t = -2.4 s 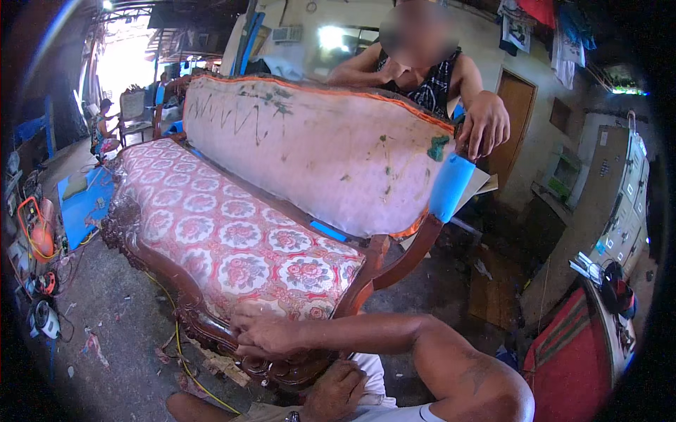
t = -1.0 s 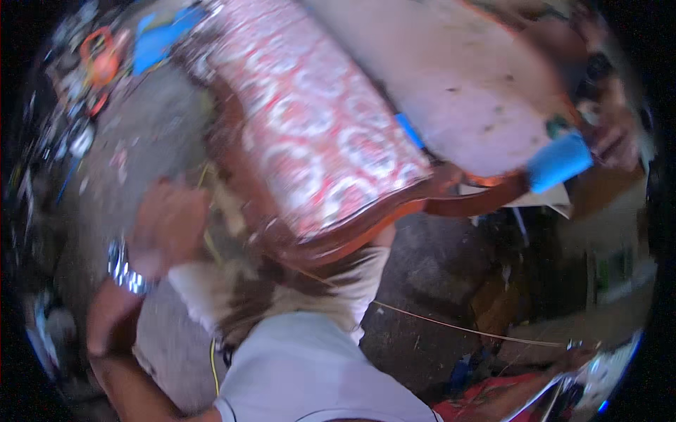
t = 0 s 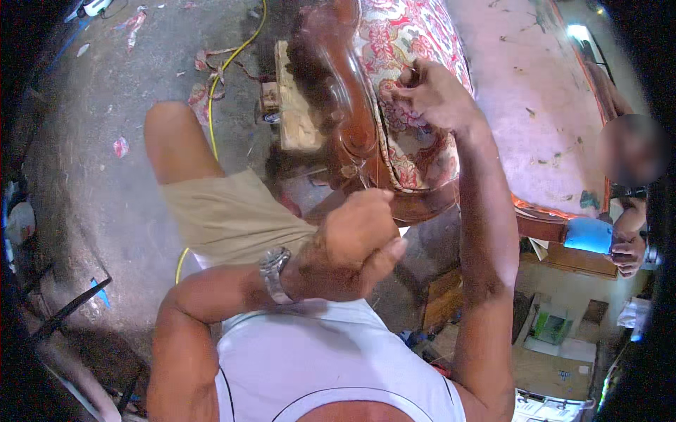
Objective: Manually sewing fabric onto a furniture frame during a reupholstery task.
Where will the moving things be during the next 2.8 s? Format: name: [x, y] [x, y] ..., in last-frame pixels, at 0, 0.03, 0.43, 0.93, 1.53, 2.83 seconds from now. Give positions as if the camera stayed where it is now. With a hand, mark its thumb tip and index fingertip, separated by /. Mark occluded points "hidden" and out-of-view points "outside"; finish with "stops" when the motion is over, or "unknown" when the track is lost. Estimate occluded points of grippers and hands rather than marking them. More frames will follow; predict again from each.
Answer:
orange sewing thread: [374, 181] [374, 183] [371, 185] [471, 175] [435, 182] [429, 183]
curved metal needle: [412, 72] [414, 72] [387, 71] [485, 83] hidden hidden
left hand: [396, 245]/[382, 242] [398, 247]/[383, 245] [407, 274]/[391, 270] [489, 239]/[497, 222] [465, 266]/[476, 254] [460, 270]/[477, 254]
right hand: [392, 75]/[395, 83] [391, 78]/[395, 85] [379, 95]/[400, 83] [490, 89]/[478, 89] [389, 98]/[394, 97] [382, 100]/[390, 98]

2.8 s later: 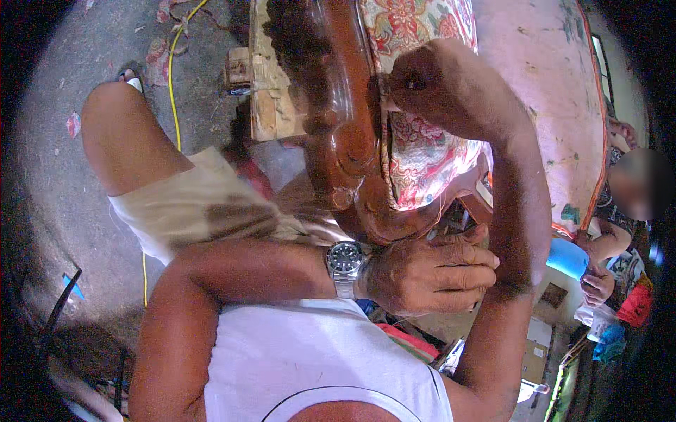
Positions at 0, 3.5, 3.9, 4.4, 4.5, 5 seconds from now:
orange sewing thread: [439, 216] hidden [515, 308] [421, 346] [418, 326] [399, 224]
right hand: [399, 92]/[408, 90] [511, 223]/[494, 201] [539, 378]/[543, 366] [517, 348]/[539, 344] [547, 272]/[562, 257] [415, 104]/[439, 91]

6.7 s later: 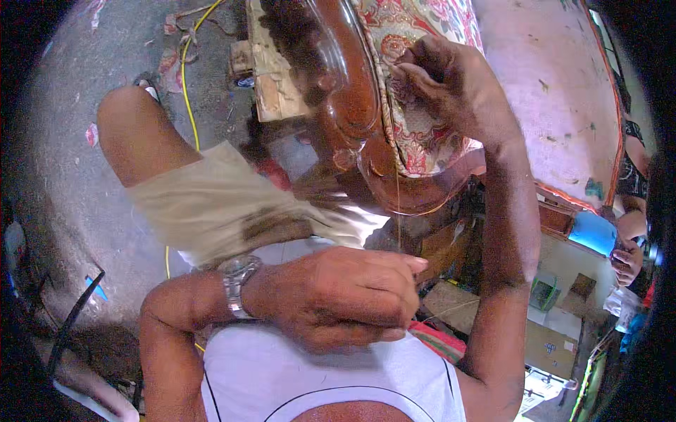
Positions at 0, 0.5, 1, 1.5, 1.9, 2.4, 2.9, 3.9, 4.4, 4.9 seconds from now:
orange sewing thread: [399, 206] [412, 201] [415, 194] [413, 195] [418, 193] [418, 192] [415, 193] [487, 271] [506, 296] [489, 314]
curved metal needle: [395, 65] [390, 67] [389, 65] [377, 65] [370, 73] hidden hidden hidden hidden hidden
left hand: [391, 335]/[395, 326] [419, 295]/[414, 292] [420, 284]/[414, 280] [419, 287]/[414, 282] [421, 288]/[413, 283] [420, 287]/[416, 282] [418, 282]/[413, 278] [407, 294]/[420, 281] [440, 295]/[453, 277] [422, 265]/[465, 244]
right hand: [403, 69]/[410, 69] [404, 66]/[410, 65] [397, 65]/[410, 62] [402, 66]/[400, 58] [389, 66]/[400, 67] [406, 78]/[398, 56] [386, 86]/[381, 67] [388, 152]/[379, 141] [560, 320]/[566, 301] unknown

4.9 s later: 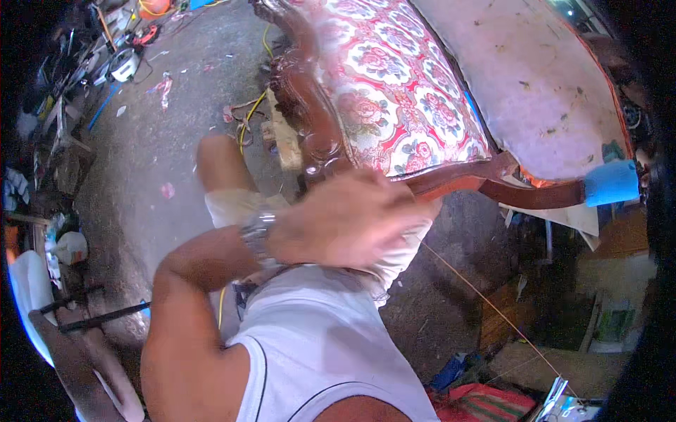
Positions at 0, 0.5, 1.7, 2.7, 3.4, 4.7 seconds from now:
orange sewing thread: [486, 301] [447, 289] [400, 173] [399, 171] [397, 173] [393, 177]
curved metal needle: hidden hidden [385, 72] [352, 121] hidden hidden
left hand: [388, 243]/[417, 213] [347, 202]/[341, 198] [428, 225]/[428, 213] [425, 260]/[436, 241] [423, 257]/[431, 234] [424, 257]/[430, 235]

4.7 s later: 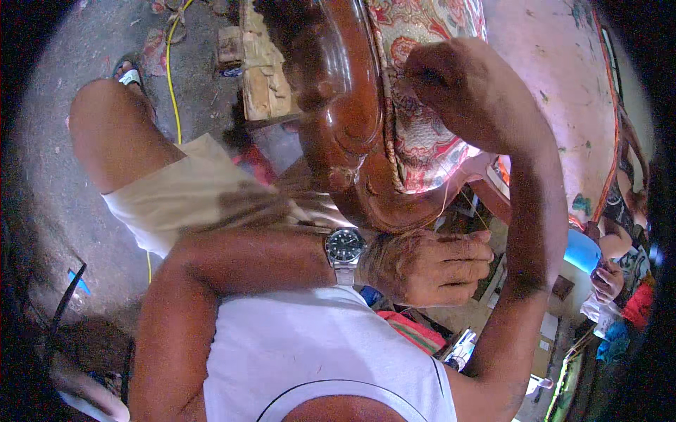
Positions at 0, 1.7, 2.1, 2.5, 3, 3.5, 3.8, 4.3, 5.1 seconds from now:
orange sewing thread: [444, 209] [51, 344] [145, 363] [511, 291] [422, 297] [391, 211] [385, 213] [380, 201] [365, 175]
curved metal needle: hidden hidden hidden hidden hidden [455, 86] [433, 60] [480, 123] [396, 92]
right hand: [414, 82]/[422, 81] [379, 127]/[394, 113] [415, 167]/[406, 153] [540, 344]/[541, 336] [543, 344]/[549, 346] [453, 100]/[463, 88] [406, 89]/[419, 53] [495, 127]/[476, 111] [408, 93]/[416, 94]

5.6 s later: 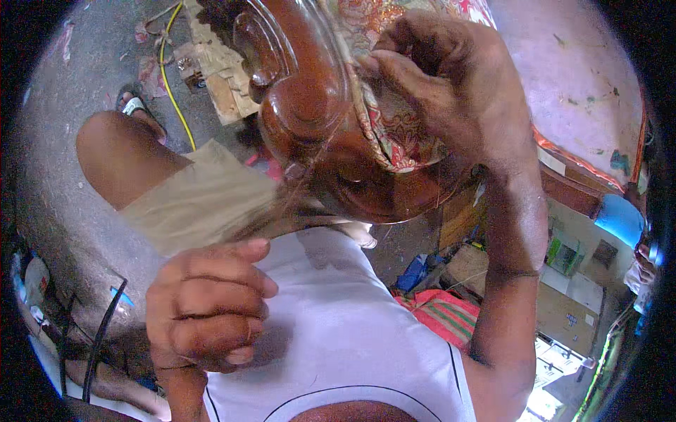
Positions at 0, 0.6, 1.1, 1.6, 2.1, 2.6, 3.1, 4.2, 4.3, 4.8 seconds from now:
orange sewing thread: [312, 169] [313, 154] [311, 150] [323, 143] outside [33, 291] [76, 376] [433, 268] [412, 274] [438, 276]
left hand: [278, 360]/[257, 329] [249, 355]/[232, 318] [258, 353]/[239, 319] [247, 369]/[231, 323] outside unknown
right hand: [383, 57]/[411, 68] [371, 45]/[394, 56] [354, 19]/[371, 37] [391, 48]/[415, 81] [386, 50]/[349, 40] [440, 44]/[422, 12] [366, 137]/[364, 115] [516, 251]/[517, 240] [497, 247]/[496, 238] [490, 216]/[482, 212]

